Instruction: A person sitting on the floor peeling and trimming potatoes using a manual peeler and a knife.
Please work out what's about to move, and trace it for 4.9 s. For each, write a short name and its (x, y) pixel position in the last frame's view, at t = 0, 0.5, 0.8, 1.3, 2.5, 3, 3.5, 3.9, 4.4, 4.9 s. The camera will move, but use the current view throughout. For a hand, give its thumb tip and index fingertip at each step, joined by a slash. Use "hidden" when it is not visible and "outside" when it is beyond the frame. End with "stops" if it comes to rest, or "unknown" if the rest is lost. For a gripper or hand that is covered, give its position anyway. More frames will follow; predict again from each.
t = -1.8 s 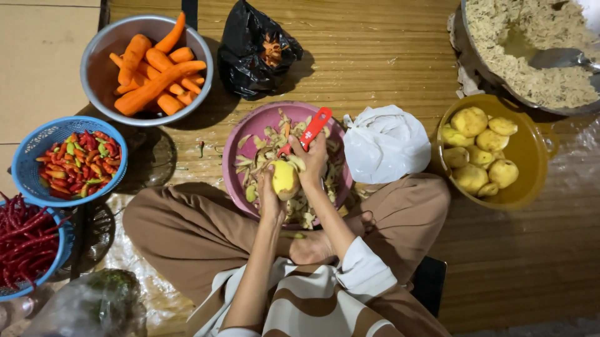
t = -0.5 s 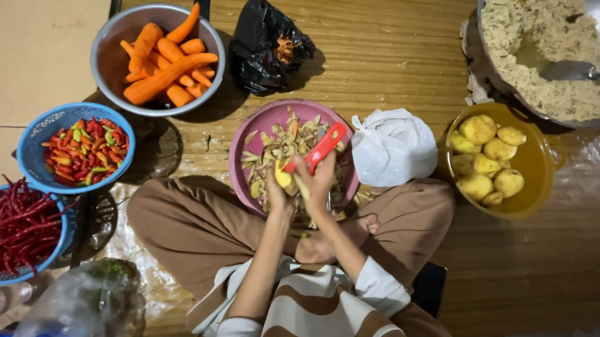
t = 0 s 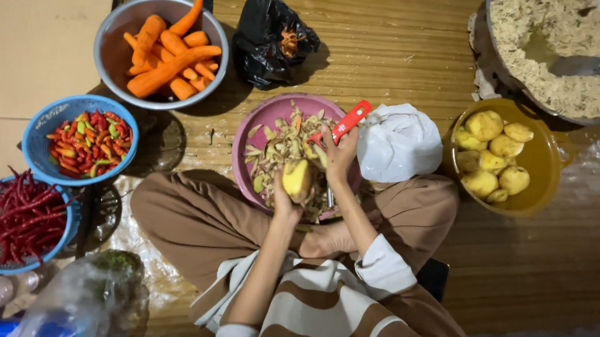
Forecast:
partly peeled potato: (297, 180) (305, 180) (292, 173) (299, 180) (303, 188) (290, 169) (300, 184) (291, 174) (295, 170) (301, 185)
red-handled peeler: (344, 124) (335, 120) (338, 142) (333, 134) (330, 123) (317, 152) (340, 127) (341, 157) (327, 154) (354, 129)
right hand: (328, 128)/(344, 126) (312, 128)/(332, 122) (318, 147)/(336, 139) (306, 141)/(328, 133) (309, 131)/(327, 128) (293, 161)/(312, 156) (320, 133)/(337, 129) (315, 156)/(333, 151) (307, 160)/(321, 154) (333, 136)/(352, 132)

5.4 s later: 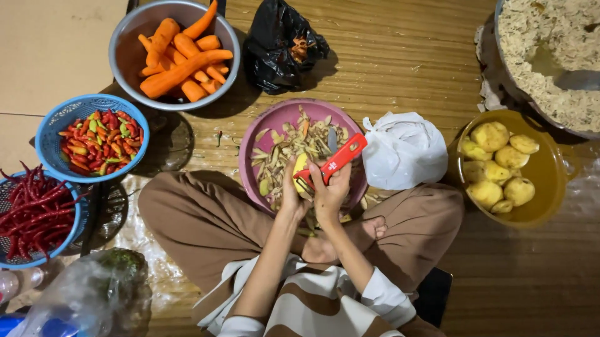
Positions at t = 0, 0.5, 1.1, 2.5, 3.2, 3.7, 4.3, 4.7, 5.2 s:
partly peeled potato: (303, 174) (318, 203) (309, 174) (311, 202) (307, 197) (306, 184) (308, 180) (320, 200) (307, 185)
red-handled peeler: (337, 158) (359, 138) (345, 159) (371, 141) (359, 141) (364, 153) (345, 164) (364, 140) (344, 148)
left hand: (289, 155)/(307, 164) (302, 177)/(318, 185) (296, 163)/(311, 170) (296, 175)/(307, 182) (292, 174)/(308, 180) (289, 162)/(310, 169) (296, 164)/(312, 169) (301, 174)/(315, 180) (294, 165)/(308, 172)
right hand: (311, 164)/(330, 157) (340, 140)/(358, 136) (318, 165)/(338, 160) (347, 140)/(366, 137) (336, 143)/(354, 138) (343, 158)/(358, 151) (324, 171)/(339, 164) (349, 139)/(361, 138) (329, 151)/(342, 148)

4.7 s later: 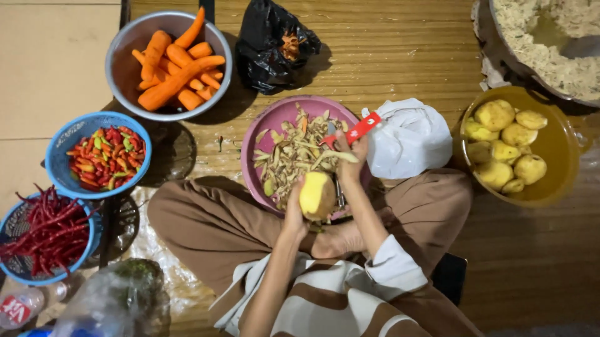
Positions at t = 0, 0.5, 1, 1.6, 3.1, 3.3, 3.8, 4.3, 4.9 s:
partly peeled potato: (317, 196) (303, 181) (295, 172) (295, 179) (294, 175) (286, 174) (291, 175) (292, 187) (288, 180)
red-handled peeler: (355, 131) (336, 141) (333, 153) (348, 124) (355, 131) (332, 148) (339, 140) (333, 125) (339, 120)
left hand: (295, 171)/(311, 176) (288, 162)/(303, 168) (280, 162)/(297, 164) (276, 164)/(284, 163) (270, 164)/(279, 160) (266, 159)/(268, 161) (267, 161)/(271, 160) (271, 170)/(277, 165) (265, 170)/(273, 164)
right hand: (340, 132)/(353, 129) (320, 146)/(334, 141) (307, 161)/(326, 153) (324, 131)/(344, 127) (336, 130)/(358, 124) (308, 155)/(326, 144) (308, 155)/(331, 141) (303, 135)/(331, 121) (307, 135)/(329, 123)

